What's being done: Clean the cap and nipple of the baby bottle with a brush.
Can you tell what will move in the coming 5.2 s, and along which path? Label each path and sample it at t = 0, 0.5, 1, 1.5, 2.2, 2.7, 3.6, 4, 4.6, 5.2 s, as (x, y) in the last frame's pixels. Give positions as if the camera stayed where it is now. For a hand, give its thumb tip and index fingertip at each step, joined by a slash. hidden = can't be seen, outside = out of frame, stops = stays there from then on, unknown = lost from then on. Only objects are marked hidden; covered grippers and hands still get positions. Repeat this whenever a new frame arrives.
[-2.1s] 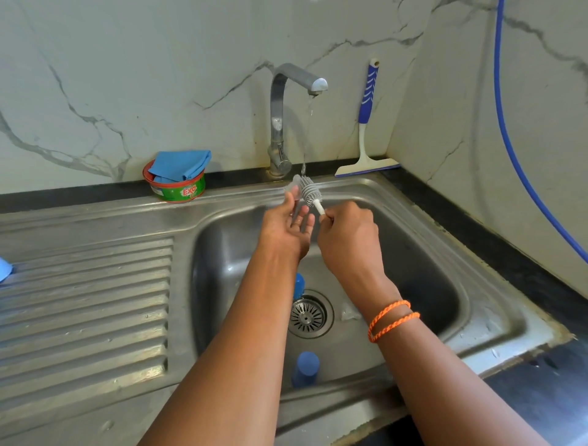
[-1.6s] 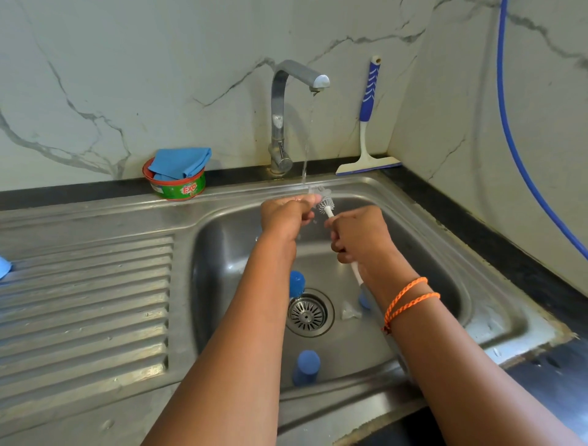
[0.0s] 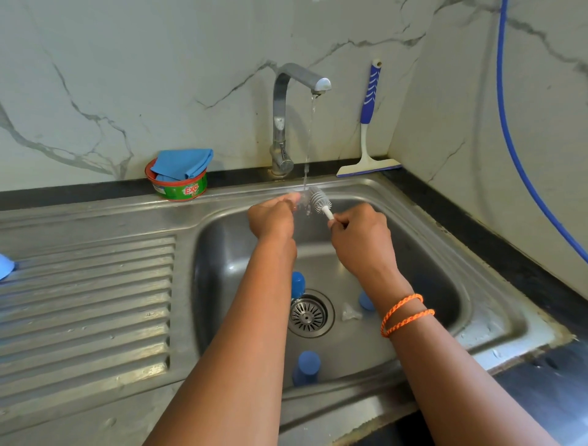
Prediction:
grey and white bottle brush: (325, 209) (314, 207) (316, 208) (339, 197) (330, 195) (330, 197) (329, 199) (323, 203) (310, 202) (310, 211)
clear silicone bottle nipple: (301, 198) (286, 193) (294, 193) (307, 192) (306, 185) (301, 185) (302, 185) (297, 190) (292, 188) (292, 192)
left hand: (299, 201)/(297, 197) (290, 199)/(285, 201) (294, 199)/(296, 194) (309, 191)/(312, 186) (300, 194)/(306, 193) (297, 192)/(301, 191) (295, 196)/(296, 189) (289, 190)/(289, 188) (288, 189)/(287, 185) (286, 183)/(298, 179)
right hand: (334, 218)/(335, 230) (324, 219)/(328, 234) (328, 223)/(332, 238) (353, 210)/(347, 213) (347, 208)/(345, 222) (345, 213)/(343, 225) (342, 211)/(340, 220) (344, 215)/(337, 202) (329, 215)/(334, 221) (328, 224)/(316, 236)

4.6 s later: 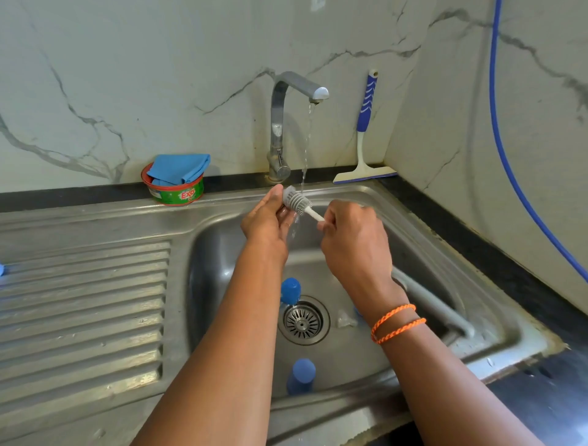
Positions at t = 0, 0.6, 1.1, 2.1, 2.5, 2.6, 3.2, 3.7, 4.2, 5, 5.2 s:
grey and white bottle brush: (307, 209) (307, 218) (300, 214) (325, 215) (313, 222) (313, 220) (317, 222) (327, 216) (320, 211) (307, 218) (327, 208)
clear silicone bottle nipple: (288, 194) (288, 198) (277, 203) (308, 196) (303, 200) (302, 200) (296, 206) (302, 197) (298, 191) (280, 200) (302, 197)
left hand: (285, 195)/(284, 191) (283, 189)/(295, 186) (273, 195)/(274, 189) (301, 183)/(310, 175) (279, 196)/(292, 189) (276, 196)/(287, 188) (283, 197)/(298, 196) (303, 193)/(305, 197) (294, 190)/(303, 191) (282, 193)/(288, 202) (298, 198)/(302, 195)
right hand: (326, 222)/(331, 228) (325, 231)/(312, 243) (328, 226)/(325, 229) (333, 228)/(318, 229) (327, 228)/(326, 232) (334, 222)/(331, 224) (326, 227)/(326, 221) (339, 222)/(336, 219) (329, 222)/(332, 238) (319, 225)/(310, 233) (335, 218)/(332, 234)

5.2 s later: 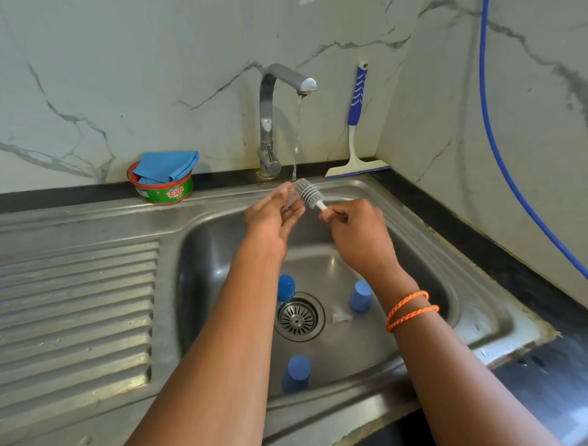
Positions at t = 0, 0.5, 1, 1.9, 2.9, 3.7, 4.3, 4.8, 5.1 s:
grey and white bottle brush: (319, 203) (323, 202) (326, 197) (316, 205) (315, 206) (319, 201) (310, 201) (310, 191) (257, 203)
clear silicone bottle nipple: (293, 192) (291, 188) (300, 188) (293, 192) (277, 190) (288, 183) (281, 192) (244, 182) (217, 175)
left hand: (289, 193)/(293, 190) (299, 195)/(295, 185) (304, 197)/(303, 191) (285, 195)/(288, 187) (279, 190)/(279, 190) (290, 192)/(298, 188) (283, 194)/(283, 195) (274, 162)/(272, 165) (226, 178)/(204, 174)
right hand: (327, 213)/(324, 229) (333, 209)/(330, 219) (333, 208)/(334, 221) (323, 214)/(325, 226) (326, 214)/(326, 228) (330, 209)/(330, 228) (320, 210)/(319, 224) (320, 203)/(318, 217) (269, 211)/(270, 216)

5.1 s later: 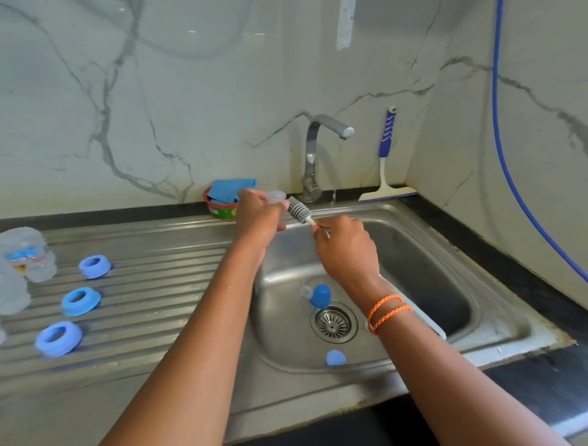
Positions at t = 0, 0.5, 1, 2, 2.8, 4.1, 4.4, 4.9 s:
grey and white bottle brush: (308, 219) (214, 241) (178, 246) (333, 221) (344, 238) (335, 218) (347, 208) (340, 217)
clear silicone bottle nipple: (276, 198) (178, 237) (150, 253) stops
clear silicone bottle nipple: (306, 292) (306, 292) (306, 292) (306, 292) hidden (312, 209) (333, 213) (327, 218)
left hand: (284, 200)/(268, 197) (160, 238)/(189, 225) (136, 247)/(145, 236) (305, 244)/(312, 249) (310, 288)/(314, 281) (316, 211)/(312, 206) (332, 217)/(330, 208) (326, 223)/(332, 212)
right hand: (317, 225)/(316, 230) (221, 243)/(224, 245) (183, 248)/(189, 250) (342, 231)/(346, 238) (369, 243)/(369, 243) (356, 232)/(351, 234) (362, 225)/(362, 240) (358, 232)/(353, 239)

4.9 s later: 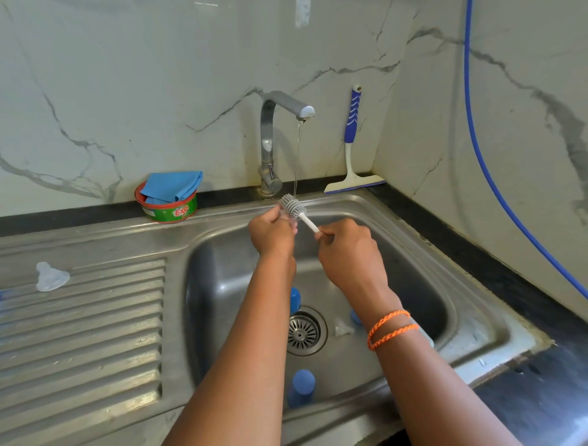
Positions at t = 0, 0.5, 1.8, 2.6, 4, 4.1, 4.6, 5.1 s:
grey and white bottle brush: (301, 215) (301, 210) (296, 214) (303, 212) (303, 209) (302, 211) (311, 208) (313, 216)
clear silicone bottle nipple: (288, 215) (286, 213) (278, 213) (291, 215) (289, 210) (284, 211) (286, 203) (287, 208)
left hand: (287, 221)/(293, 208) (288, 214)/(284, 209) (279, 216)/(276, 209) (287, 222)/(288, 212) (286, 210)/(285, 204) (282, 210)/(282, 202) (294, 209)/(292, 202) (283, 202)/(291, 210)
right hand: (323, 232)/(317, 240) (322, 231)/(319, 242) (316, 232)/(310, 236) (325, 231)/(322, 243) (324, 232)/(321, 244) (323, 231)/(320, 242) (333, 228)/(329, 239) (333, 230)/(328, 226)

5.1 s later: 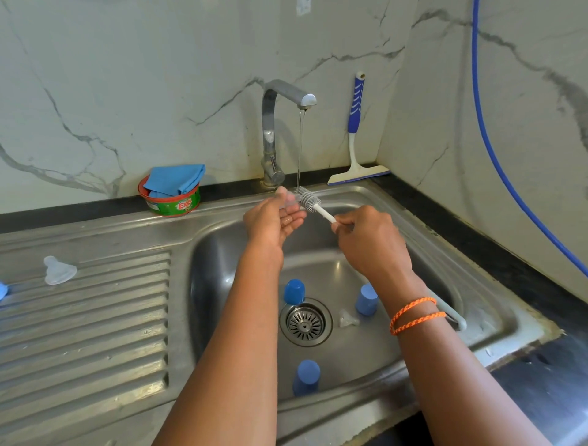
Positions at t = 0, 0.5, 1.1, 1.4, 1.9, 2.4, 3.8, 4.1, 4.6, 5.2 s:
grey and white bottle brush: (316, 207) (313, 202) (316, 200) (311, 196) (309, 202) (292, 212) (310, 209) (304, 207) (316, 211) (323, 244)
clear silicone bottle nipple: (289, 200) (295, 201) (297, 201) (292, 197) (285, 197) (264, 195) (290, 205) (289, 205) (311, 246) hidden
left hand: (285, 194)/(294, 201) (289, 200)/(298, 201) (292, 201)/(301, 201) (293, 200)/(302, 199) (291, 201)/(296, 196) (270, 198)/(274, 194) (292, 207)/(298, 204) (287, 204)/(286, 196) (299, 211)/(304, 205) (301, 255)/(307, 258)
right hand: (337, 221)/(332, 217) (334, 220)/(329, 224) (338, 218)/(336, 222) (332, 216)/(330, 223) (327, 221)/(325, 226) (313, 230)/(310, 230) (326, 234)/(320, 246) (320, 228)/(319, 244) (329, 232)/(325, 241) (342, 260)/(337, 260)

